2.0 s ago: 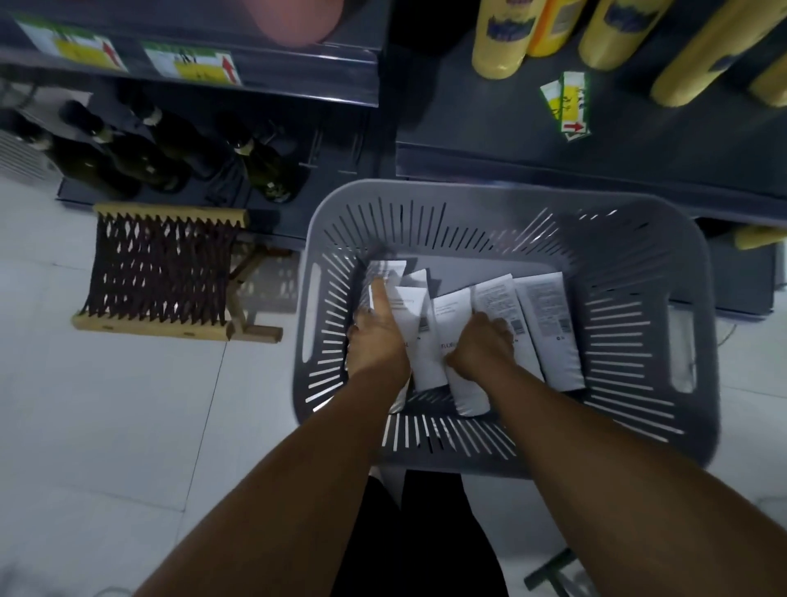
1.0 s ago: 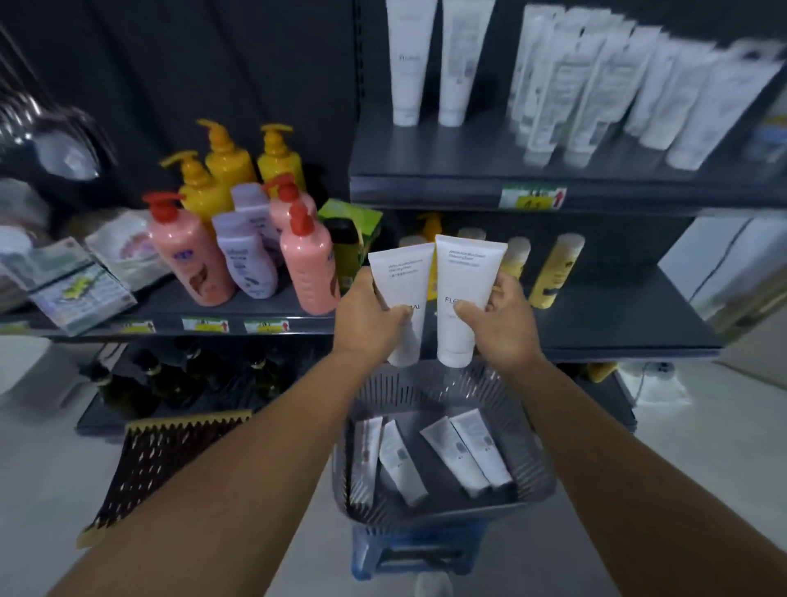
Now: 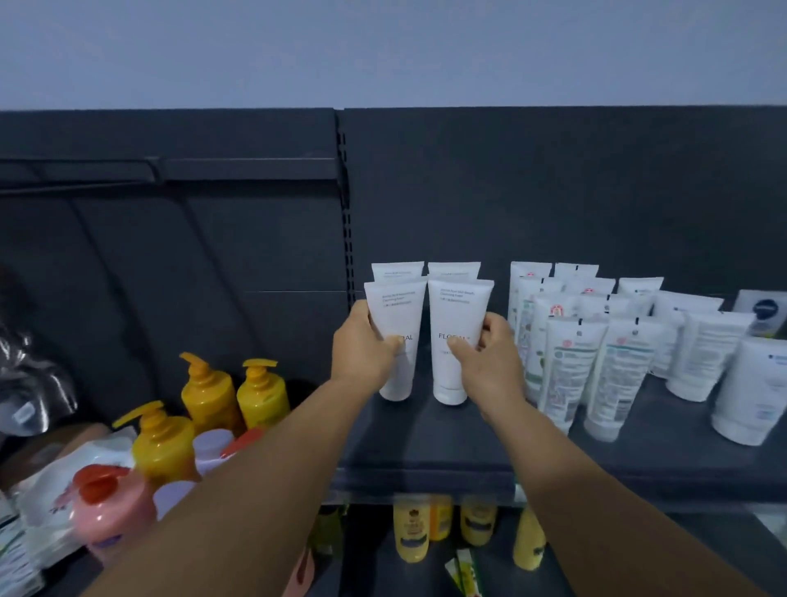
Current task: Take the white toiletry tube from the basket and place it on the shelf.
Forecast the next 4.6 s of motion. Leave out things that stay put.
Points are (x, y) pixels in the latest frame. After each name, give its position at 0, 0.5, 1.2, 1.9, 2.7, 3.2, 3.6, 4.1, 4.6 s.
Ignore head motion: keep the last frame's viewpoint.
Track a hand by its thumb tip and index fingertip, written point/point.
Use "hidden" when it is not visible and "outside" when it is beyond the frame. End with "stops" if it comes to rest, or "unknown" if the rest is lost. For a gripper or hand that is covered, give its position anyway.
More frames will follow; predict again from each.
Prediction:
white Floral tube: (455, 337) (446, 323) (444, 336) stops
white Floral tube: outside outside outside outside outside outside outside outside (404, 405)
white Floral tube: outside outside outside outside outside outside outside outside (474, 429)
left hand: (398, 335)/(385, 310) (398, 323)/(387, 298) (383, 518)/(361, 438) outside outside outside outside outside (398, 421)/(393, 382)
right hand: (451, 337)/(468, 317) (444, 324)/(458, 306) (412, 502)/(441, 429) outside outside outside outside outside (481, 412)/(473, 387)

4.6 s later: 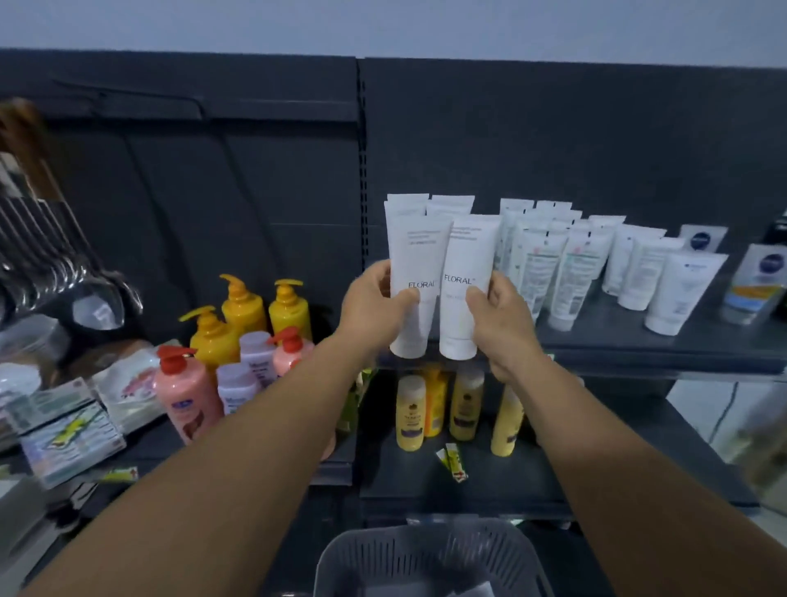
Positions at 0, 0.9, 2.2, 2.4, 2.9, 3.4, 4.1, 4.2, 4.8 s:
white Floral tube: (416, 283) (403, 252) hidden hidden hidden hidden (400, 240) stops
white Floral tube: (465, 283) (445, 253) hidden hidden hidden hidden (448, 235) stops
white Floral tube: hidden hidden outside outside outside outside (410, 517) (410, 491) (407, 330)
white Floral tube: (477, 591) hidden outside outside outside outside (446, 532) (452, 505) (475, 329)
left hand: (412, 287)/(409, 263) (399, 268)/(387, 245) outside/(435, 594) outside outside outside (429, 557)/(418, 521) (420, 523)/(413, 485) (417, 336)/(402, 309)
right hand: (470, 285)/(465, 272) (451, 267)/(454, 250) outside/(485, 580) outside outside outside/(451, 591) (432, 533)/(438, 507) (438, 504)/(446, 483) (470, 328)/(481, 303)

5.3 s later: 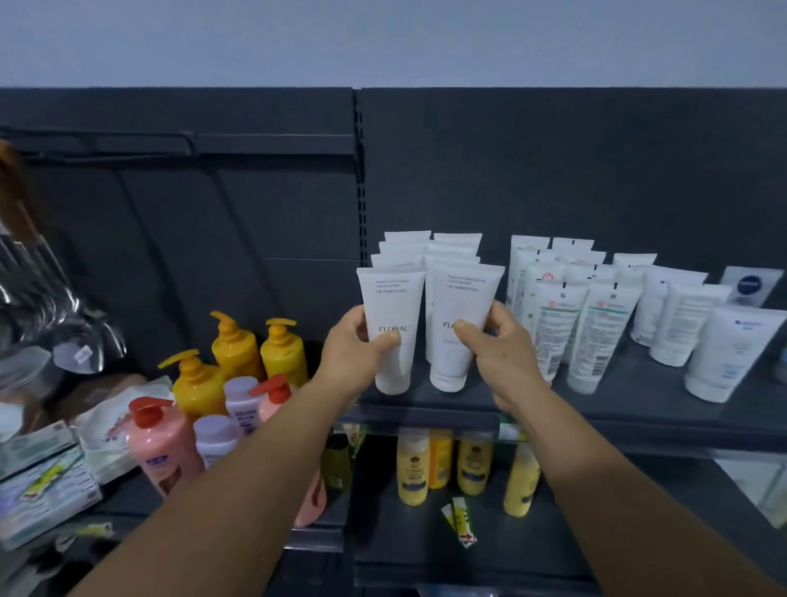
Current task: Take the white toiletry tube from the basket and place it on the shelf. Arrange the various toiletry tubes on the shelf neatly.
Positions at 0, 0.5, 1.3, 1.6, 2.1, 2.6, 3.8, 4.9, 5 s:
white Floral tube: (392, 327) (396, 333) (406, 343) stops
white Floral tube: (459, 325) (454, 334) (460, 344) stops
left hand: (397, 331)/(387, 308) (396, 334)/(388, 308) (378, 221)/(375, 203) (396, 225)/(401, 211) (405, 238)/(408, 238) (398, 227)/(403, 231) (402, 226)/(405, 231) (397, 244)/(401, 245) (398, 242)/(402, 245)
right hand: (455, 320)/(462, 298) (451, 331)/(457, 308) (448, 216)/(465, 199) (457, 218)/(453, 206) (460, 240)/(457, 240) (461, 229)/(456, 232) (458, 230)/(450, 233) (457, 244)/(455, 245) (459, 242)/(456, 243)

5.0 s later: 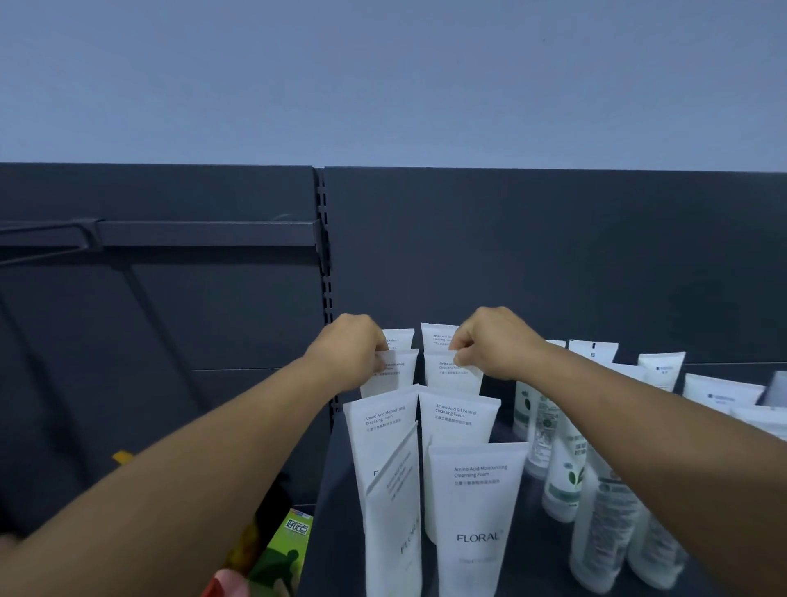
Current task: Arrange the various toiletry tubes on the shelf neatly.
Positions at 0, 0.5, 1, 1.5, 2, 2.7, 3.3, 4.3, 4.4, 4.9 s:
white Floral tube: (378, 439) (378, 439) (374, 443) (386, 420) (385, 418) (404, 387) stops
white Floral tube: (456, 420) (456, 420) (447, 420) (464, 408) (468, 406) (470, 400) stops
white Floral tube: (395, 519) (395, 519) (395, 519) (395, 519) (395, 519) (390, 517) (385, 498) (393, 554) stops
white Floral tube: (475, 523) (475, 523) (475, 523) (475, 523) (475, 523) (471, 518) (480, 497) (491, 519) stops
left hand: (377, 359)/(383, 360) (379, 360)/(382, 355) (387, 412)/(386, 411) (386, 382)/(391, 386) (381, 382)/(379, 399) (400, 461)/(392, 458) (394, 433)/(396, 426) (447, 494)/(421, 396) (475, 534)/(438, 425) (755, 537)/(654, 392)
right hand: (458, 357)/(454, 357) (463, 358)/(462, 347) (455, 414)/(462, 417) (478, 389)/(494, 393) (485, 383)/(498, 381) (474, 467)/(480, 475) (499, 446)/(534, 455) (530, 495)/(533, 402) (559, 522)/(559, 406) outside/(767, 409)

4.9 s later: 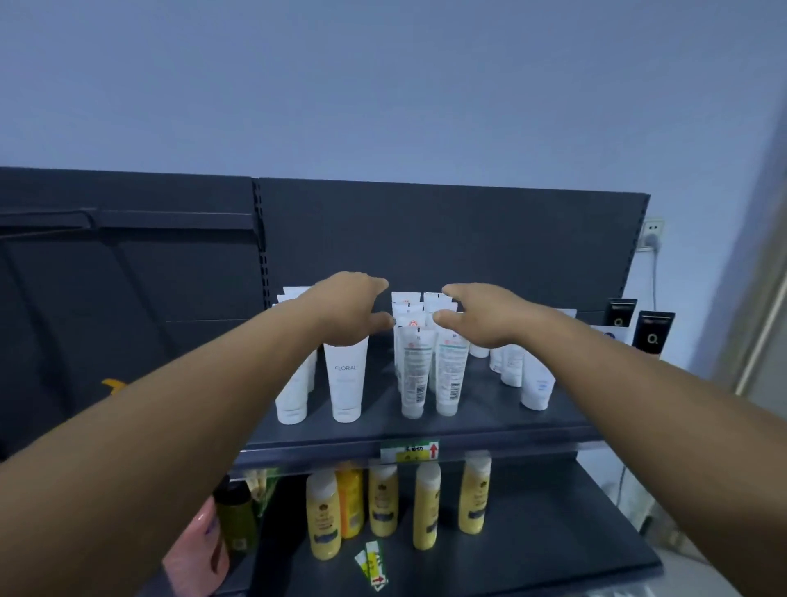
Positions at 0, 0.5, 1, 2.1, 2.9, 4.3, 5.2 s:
left hand: (394, 314)/(386, 278) (416, 278)/(412, 268) (402, 294)/(401, 289) (411, 284)/(407, 285) (402, 302)/(399, 300) (406, 302)/(403, 299) (411, 313)/(409, 312)
right hand: (433, 311)/(445, 290) (460, 277)/(453, 266) (440, 294)/(437, 290) (434, 282)/(435, 285) (445, 301)/(447, 303) (442, 301)/(447, 303) (454, 309)/(451, 313)

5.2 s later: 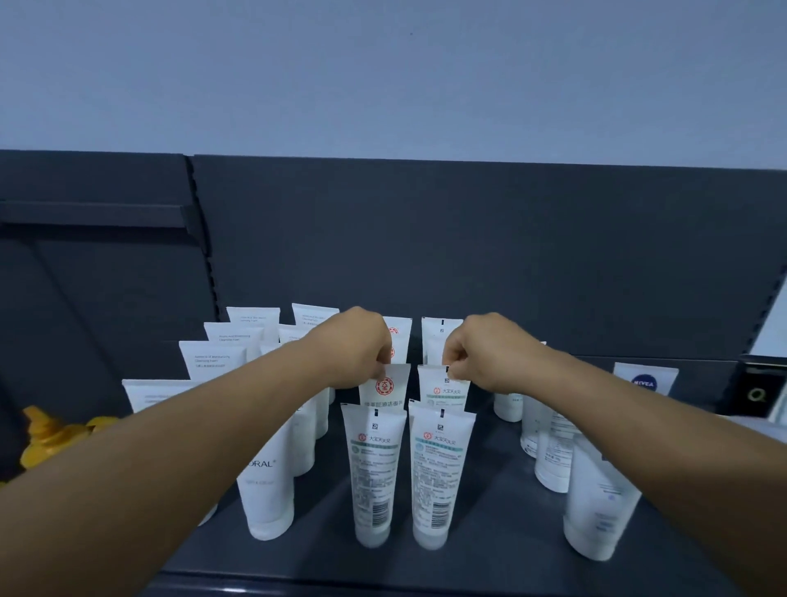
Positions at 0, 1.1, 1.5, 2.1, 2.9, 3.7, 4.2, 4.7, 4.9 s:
white tube with red logo: (385, 386) (385, 379) (387, 380) (400, 381) (400, 381) (400, 381) (400, 381) hidden hidden
white tube with red logo: (443, 389) (463, 385) (453, 386) (450, 377) stops
white tube with red logo: (373, 473) (373, 473) (373, 473) (373, 473) (381, 457) (383, 460) (387, 462) (396, 486) (396, 486)
white tube with red logo: (437, 474) (437, 474) (437, 474) (437, 474) (457, 472) (461, 461) (455, 464) (467, 486) (467, 486)
left hand: (384, 367)/(384, 362) (382, 355)/(386, 350) (386, 356)/(390, 349) (399, 354)/(399, 344) (373, 405)/(394, 399) (398, 401)/(394, 394) (396, 402)/(395, 393) (436, 416)/(428, 363) (502, 426)/(484, 371)
right hand: (454, 366)/(450, 372) (446, 363)/(447, 363) (440, 360)/(443, 365) (430, 361)/(437, 356) (445, 428)/(449, 427) (463, 406)/(468, 412) (454, 407)/(458, 414) (504, 422)/(520, 414) (559, 424)/(553, 399)

